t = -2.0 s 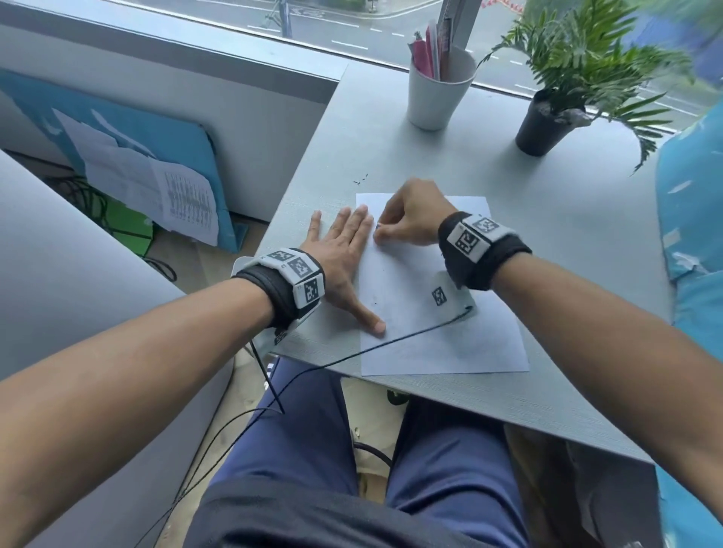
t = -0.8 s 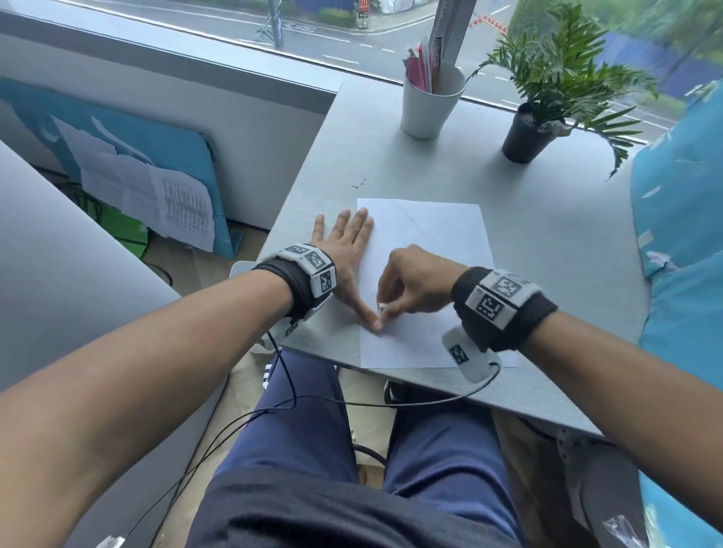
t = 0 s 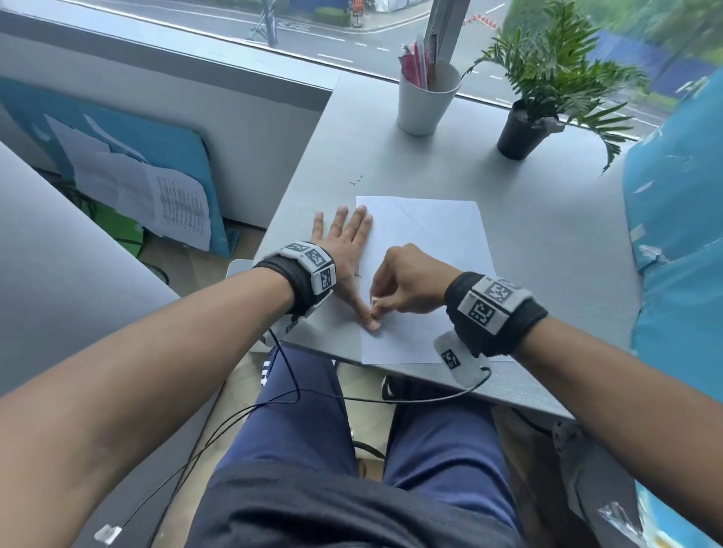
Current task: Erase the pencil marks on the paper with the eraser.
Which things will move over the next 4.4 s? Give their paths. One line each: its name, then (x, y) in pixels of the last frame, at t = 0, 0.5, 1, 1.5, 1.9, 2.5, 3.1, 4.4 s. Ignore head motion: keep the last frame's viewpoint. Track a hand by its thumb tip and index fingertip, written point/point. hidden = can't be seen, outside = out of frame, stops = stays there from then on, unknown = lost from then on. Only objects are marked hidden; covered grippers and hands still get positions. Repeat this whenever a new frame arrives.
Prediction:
small white eraser: (374, 302) (398, 276) (434, 259) (434, 258) (432, 259) (435, 259) (434, 258) (403, 242)
left hand: (381, 328)/(368, 211) (381, 327)/(369, 211) (397, 300)/(408, 240) (414, 336)/(410, 267) (394, 287)/(369, 222) (427, 278)/(410, 216) (425, 296)/(428, 245) (386, 326)/(401, 233)
right hand: (375, 317)/(380, 310) (399, 286)/(404, 282) (434, 267)/(432, 262) (433, 269)/(430, 261) (433, 269)/(431, 261) (432, 268)/(432, 259) (430, 267)/(435, 257) (398, 247)/(404, 242)

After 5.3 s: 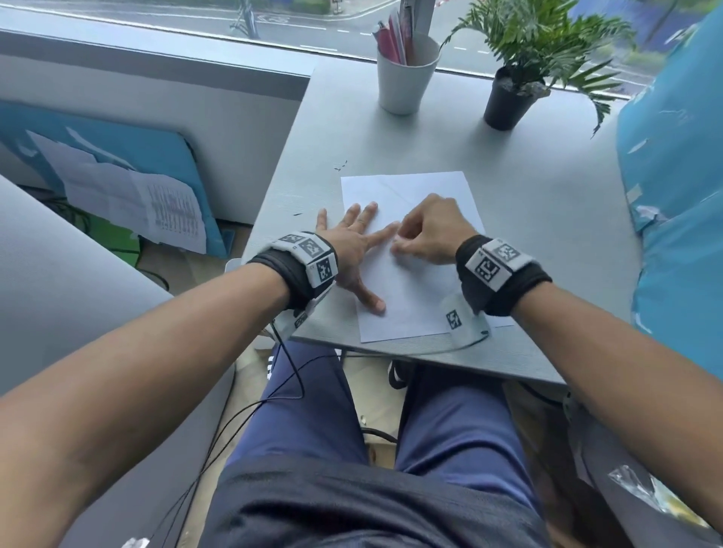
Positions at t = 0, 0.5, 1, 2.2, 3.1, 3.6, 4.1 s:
white sheet of paper: (416, 251) (416, 251) (416, 251) (416, 251) (426, 229) (422, 226) (420, 229)
small white eraser: (394, 241) (383, 247) (389, 300) (430, 236) (430, 233) (373, 243) (370, 239)
left hand: (383, 315)/(395, 222) (380, 324)/(394, 224) (381, 326)/(395, 222) (418, 332)/(432, 274) (391, 279)/(389, 215) (375, 303)/(383, 204) (375, 304)/(380, 205)
right hand: (392, 248)/(397, 249) (382, 259)/(387, 257) (387, 312)/(387, 303) (427, 243)/(428, 233) (428, 239)/(430, 231) (374, 252)/(376, 244) (367, 248)/(375, 244)

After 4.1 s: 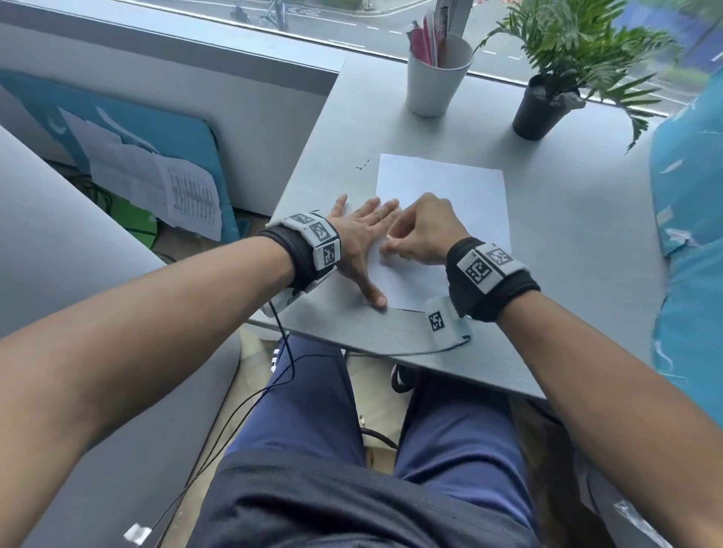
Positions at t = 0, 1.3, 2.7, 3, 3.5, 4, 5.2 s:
small white eraser: (386, 242) (386, 265) (440, 262) (440, 263) (439, 262) (443, 268) (423, 227)
left hand: (387, 308)/(399, 207) (387, 310)/(399, 208) (391, 285)/(377, 206) (408, 367)/(421, 297) (399, 340)/(396, 272) (404, 289)/(425, 207) (401, 296)/(431, 209)
right hand: (383, 251)/(391, 248) (385, 263)/(396, 256) (445, 263)/(454, 263) (442, 262)/(452, 262) (441, 263)/(453, 263) (444, 266)/(454, 262) (424, 227)/(428, 233)

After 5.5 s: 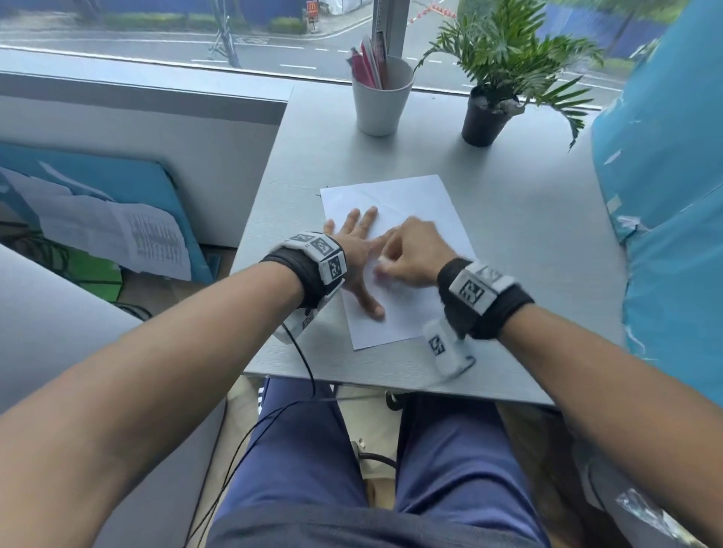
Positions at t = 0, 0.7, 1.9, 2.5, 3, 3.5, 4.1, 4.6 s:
small white eraser: (378, 264) (419, 235) (405, 274) (419, 260) (406, 272) (400, 272) (406, 256) (403, 250)
left hand: (379, 320)/(395, 225) (387, 319)/(398, 221) (406, 309)/(419, 223) (407, 308)/(419, 222) (409, 307)/(407, 214) (409, 307)/(409, 215) (410, 306)/(408, 214) (409, 307)/(403, 209)
right hand: (382, 265)/(391, 268) (415, 238)/(423, 237) (408, 277)/(416, 279) (419, 263)/(426, 261) (410, 270)/(417, 269) (405, 274)/(415, 275) (409, 259)/(416, 258) (405, 251)/(415, 250)

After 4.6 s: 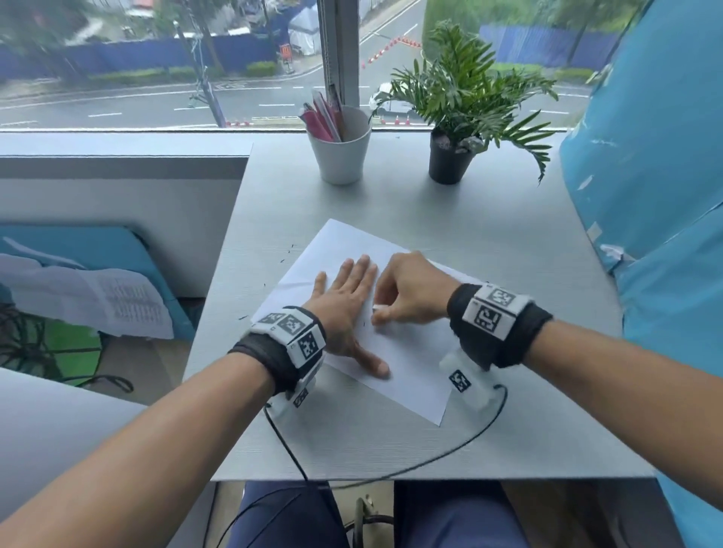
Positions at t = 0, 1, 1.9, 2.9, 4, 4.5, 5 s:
small white eraser: (375, 311) (408, 304) (423, 320) (423, 319) (418, 317) (392, 344) (393, 341)
left hand: (388, 374)/(372, 262) (388, 368)/(372, 264) (380, 338)/(357, 274) (379, 328)/(347, 264) (401, 388)/(401, 293) (398, 392)/(403, 289) (403, 392)/(403, 287)
right hand: (378, 312)/(388, 309) (405, 307)/(412, 305) (419, 325)/(428, 321) (417, 326)/(428, 322) (416, 323)/(421, 315) (396, 344)/(404, 351) (402, 336)/(412, 341)

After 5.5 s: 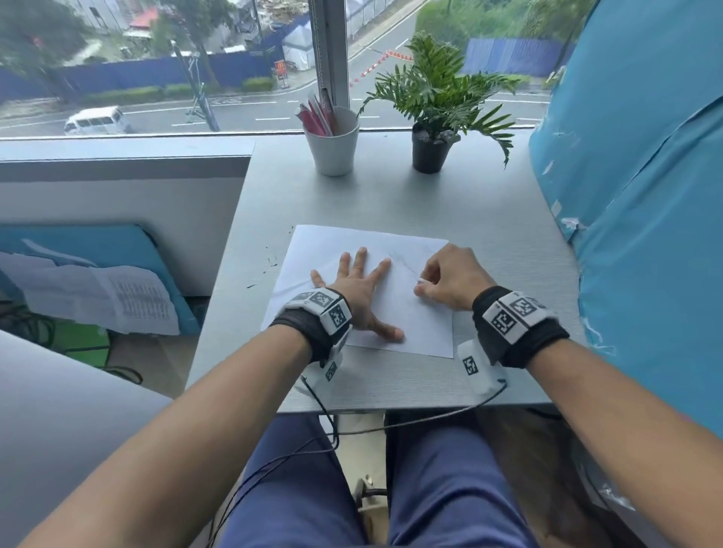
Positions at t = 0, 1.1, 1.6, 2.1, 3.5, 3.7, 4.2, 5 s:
white sheet of paper: (363, 287) (346, 293) stops
small white eraser: (419, 285) (407, 265) (415, 264) (396, 275) (380, 279) (395, 255) (396, 253) (403, 297)
left hand: (404, 340)/(382, 259) (398, 323)/(393, 250) (399, 324)/(398, 251) (399, 325)/(399, 250) (402, 323)/(383, 243) (402, 326)/(380, 245) (400, 326)/(382, 243) (391, 352)/(403, 269)
right hand: (418, 286)/(425, 286) (404, 268)/(411, 273) (413, 265)/(421, 268) (396, 277)/(405, 278) (383, 287)/(393, 291) (396, 257)/(406, 260) (396, 256)/(404, 256) (401, 299)/(410, 295)

